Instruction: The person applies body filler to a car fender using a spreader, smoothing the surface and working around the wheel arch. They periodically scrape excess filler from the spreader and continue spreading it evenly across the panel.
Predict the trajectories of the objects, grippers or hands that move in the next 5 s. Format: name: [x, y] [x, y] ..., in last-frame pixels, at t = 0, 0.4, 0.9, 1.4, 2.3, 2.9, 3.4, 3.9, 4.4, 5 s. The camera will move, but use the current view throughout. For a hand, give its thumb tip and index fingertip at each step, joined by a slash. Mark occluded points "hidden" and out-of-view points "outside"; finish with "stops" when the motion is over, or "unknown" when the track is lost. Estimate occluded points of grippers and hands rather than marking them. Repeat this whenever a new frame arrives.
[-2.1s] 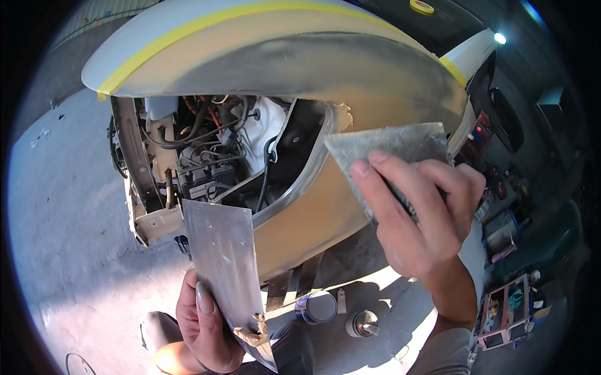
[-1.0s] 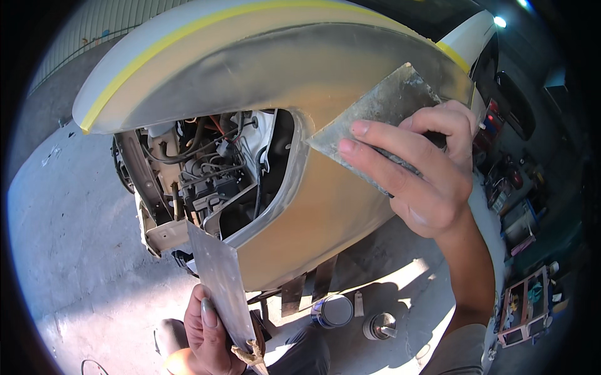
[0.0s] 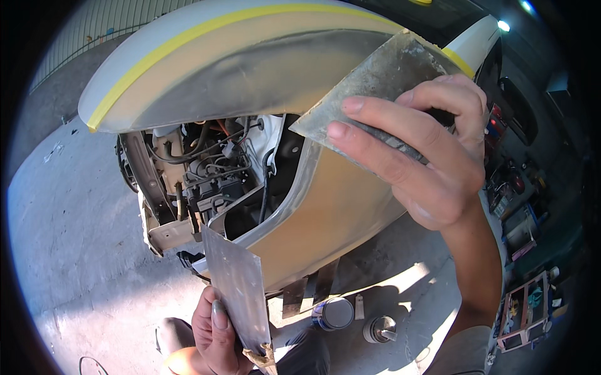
short grey-green filler spreader: [377, 101] [389, 105] [394, 121] [350, 245] [336, 293] [366, 141] [325, 312] [352, 224] [365, 327] [358, 352]
long rectangular steel scraper plate: [239, 289] [242, 290] [242, 288] [203, 290] [231, 282] [207, 294] [238, 288] [205, 304] [345, 335] [351, 327]
left hand: [201, 304]/[209, 265] [205, 311]/[217, 272] [208, 311]/[226, 277] [184, 309]/[195, 273] [183, 308]/[190, 285] [183, 315]/[200, 288] [191, 309]/[200, 276] [186, 324]/[201, 285] [324, 332]/[337, 323] [342, 324]/[341, 319]
right hand: [375, 153]/[351, 132] [383, 160]/[359, 139] [389, 173]/[366, 148] [319, 297]/[312, 293] [309, 347]/[290, 350] [346, 182]/[329, 157] [311, 337]/[293, 343] [347, 258]/[339, 235] [363, 330]/[371, 303] [354, 352]/[367, 334]

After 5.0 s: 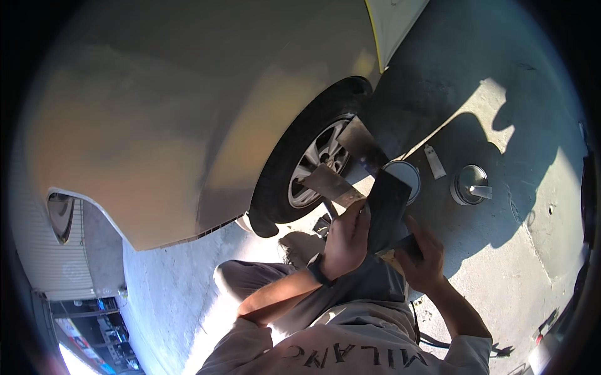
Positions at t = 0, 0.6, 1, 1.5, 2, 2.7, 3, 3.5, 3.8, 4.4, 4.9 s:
short grey-green filler spreader: [406, 247] [421, 274] [431, 300] [448, 362] hidden hidden hidden hidden hidden hidden hidden
long rectangular steel scraper plate: [385, 212] [412, 246] [447, 233] [467, 293] hidden hidden hidden hidden hidden hidden hidden
left hand: [366, 212]/[369, 203] [396, 243]/[403, 236] [436, 236]/[434, 224] [447, 277]/[454, 267] unknown
right hand: [402, 248]/[411, 217] [423, 276]/[420, 269] [463, 271]/[463, 263] [507, 271]/[498, 260] unknown

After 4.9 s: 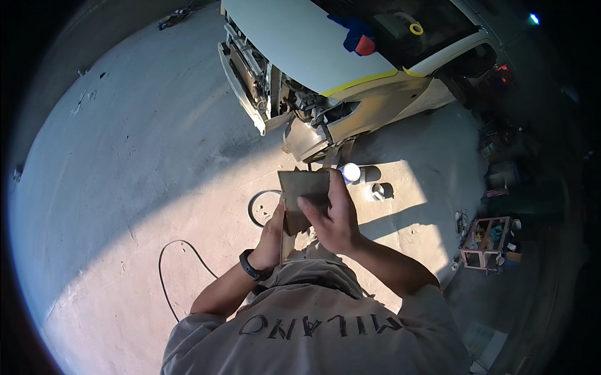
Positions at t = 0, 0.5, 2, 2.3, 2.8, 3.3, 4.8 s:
short grey-green filler spreader: [304, 197] [286, 216] [323, 242] [333, 236] [340, 232] [325, 223] [294, 160]
long rectangular steel scraper plate: [288, 216] [239, 202] [294, 220] [283, 216] [281, 210] [277, 207] [255, 156]
left hand: [278, 196]/[299, 187] [241, 198]/[227, 191] [299, 221]/[281, 194] [289, 213]/[276, 191] [278, 207]/[285, 188] [286, 209]/[274, 186] [245, 142]/[245, 143]
right hand: [301, 202]/[313, 170] [286, 232]/[282, 221] [319, 248]/[329, 248] [338, 245]/[336, 238] [335, 240]/[328, 231] [335, 223]/[328, 216] [299, 169]/[291, 153]

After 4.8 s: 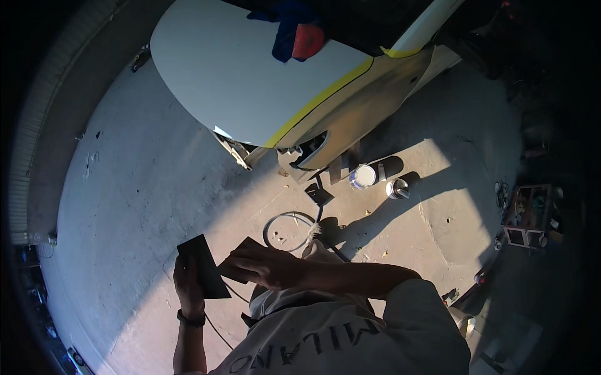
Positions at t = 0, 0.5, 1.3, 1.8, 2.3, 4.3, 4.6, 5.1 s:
short grey-green filler spreader: [242, 261] [385, 173] [407, 108] [406, 72] [399, 70] [375, 87] [365, 93] [341, 106]
long rectangular steel scraper plate: [204, 267] [317, 109] [349, 51] [250, 60] [247, 76] [243, 79] [249, 72] [254, 70]
left hand: [188, 260]/[191, 256] [308, 113]/[317, 97] [337, 55]/[347, 48] [250, 59]/[257, 47] [245, 68]/[252, 67] [237, 76]/[249, 66] [245, 69]/[257, 59] [251, 64]/[262, 57]
right hand: [252, 267]/[235, 257] [390, 156]/[394, 147] [401, 107]/[425, 95] [401, 72]/[422, 63] [395, 69]/[410, 64] [372, 91]/[390, 74] [362, 99]/[380, 83] [340, 111]/[360, 96]

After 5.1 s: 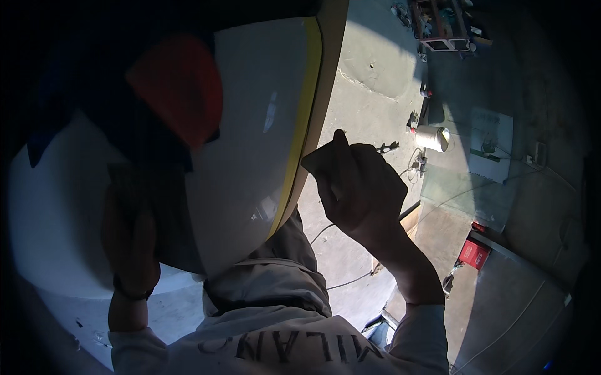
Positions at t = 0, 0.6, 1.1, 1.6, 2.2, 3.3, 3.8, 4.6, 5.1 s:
short grey-green filler spreader: [325, 164] [305, 214] [289, 233] [337, 200] [351, 35] [343, 33] [344, 45] [346, 128] [320, 197]
long rectangular steel scraper plate: [158, 217] [148, 209] [147, 202] [153, 215] [184, 247] [198, 261] [188, 259] [154, 241] [157, 219]
left hand: [148, 221]/[129, 182] [145, 218]/[133, 194] [132, 213]/[124, 184] [157, 222]/[134, 198] [173, 257]/[155, 222] [175, 279]/[169, 256] [170, 276]/[164, 251] [136, 250]/[124, 218] [148, 226]/[146, 222]
right hand: [324, 168]/[338, 132] [310, 217]/[317, 196] [294, 250]/[293, 231] [337, 210]/[363, 169] [354, 46]/[362, 1] [347, 47]/[347, 5] [358, 55]/[349, 12] [350, 137]/[362, 91] [323, 203]/[332, 174]

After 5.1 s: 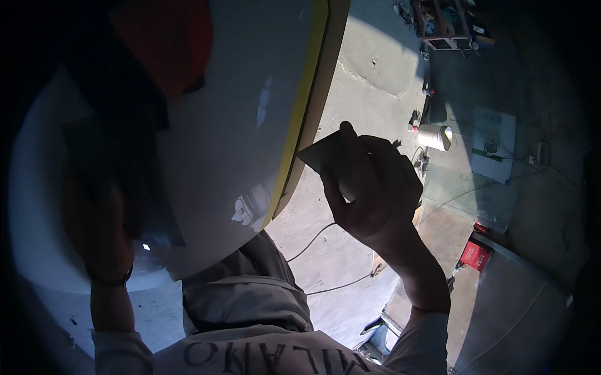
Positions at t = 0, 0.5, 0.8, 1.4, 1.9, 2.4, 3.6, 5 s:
short grey-green filler spreader: [327, 159] [297, 203] [285, 228] [274, 240] [304, 259] [338, 196] [366, 163] [381, 157]
long rectangular steel scraper plate: [127, 186] [119, 138] [120, 113] [121, 115] [286, 226] [323, 200] [358, 166] [375, 158]
left hand: [119, 196]/[109, 182] [82, 131]/[98, 111] [98, 108]/[103, 85] [107, 118]/[98, 67] [292, 212]/[293, 198] [328, 48]/outside [274, 60]/[282, 11] [434, 99]/[441, 73]
right hand: [330, 169]/[342, 125] [303, 210]/[310, 186] [297, 230]/[293, 215] [276, 217]/[267, 222] [310, 247]/[303, 243] [341, 185]/[334, 185] [366, 153]/[363, 154] [383, 148]/[377, 150]

